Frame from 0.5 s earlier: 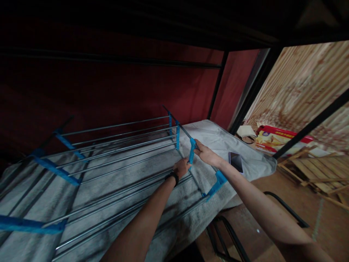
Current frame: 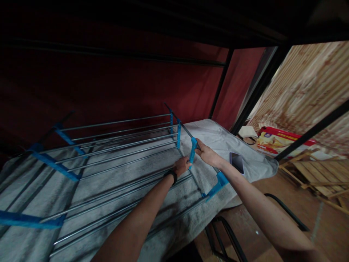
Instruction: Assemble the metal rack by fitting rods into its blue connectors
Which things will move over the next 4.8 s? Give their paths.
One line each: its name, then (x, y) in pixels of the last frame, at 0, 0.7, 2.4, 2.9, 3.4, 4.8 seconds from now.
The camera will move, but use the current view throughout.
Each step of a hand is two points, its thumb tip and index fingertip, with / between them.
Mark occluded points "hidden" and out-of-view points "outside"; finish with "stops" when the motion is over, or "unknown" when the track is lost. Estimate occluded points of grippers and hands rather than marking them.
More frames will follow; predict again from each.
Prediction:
metal rack with blue connectors: (131, 171) (132, 171) (137, 181) (134, 181) (139, 179) (140, 177)
thin metal rod: (128, 186) (128, 187) (115, 198) (115, 198) (115, 198) (138, 187)
left hand: (191, 165)/(190, 165) (191, 165)/(191, 165) (15, 247)/(43, 234) (35, 243)/(50, 232) (60, 236)/(63, 226) (66, 231)/(70, 222)

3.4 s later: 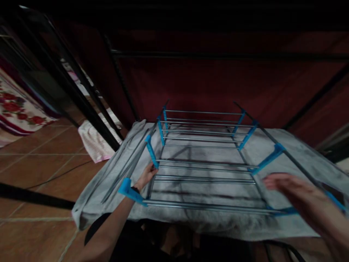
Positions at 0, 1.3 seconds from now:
right hand: (281, 185)/(263, 179) (179, 171)/(175, 170)

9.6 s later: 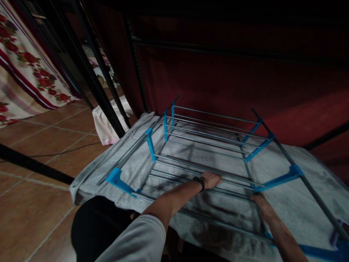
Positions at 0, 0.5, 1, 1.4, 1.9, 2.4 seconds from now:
left hand: (221, 183)/(220, 183) (206, 192)/(207, 193) (191, 185)/(198, 187) (194, 189)/(201, 188) (192, 184)/(197, 183) (195, 183)/(202, 183)

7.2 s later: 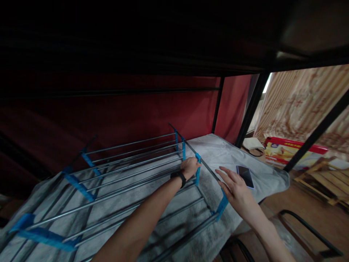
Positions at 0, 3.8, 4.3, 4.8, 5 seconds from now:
metal rack with blue connectors: (142, 191) (147, 189) (154, 186) (147, 191) (147, 191)
thin metal rod: (131, 188) (142, 186) stops
left hand: (200, 165)/(197, 166) (30, 205)/(51, 211) unknown
right hand: (219, 183)/(214, 172) (194, 151)/(193, 159) (195, 150)/(196, 152) (152, 228)/(147, 226) (140, 228)/(134, 221)

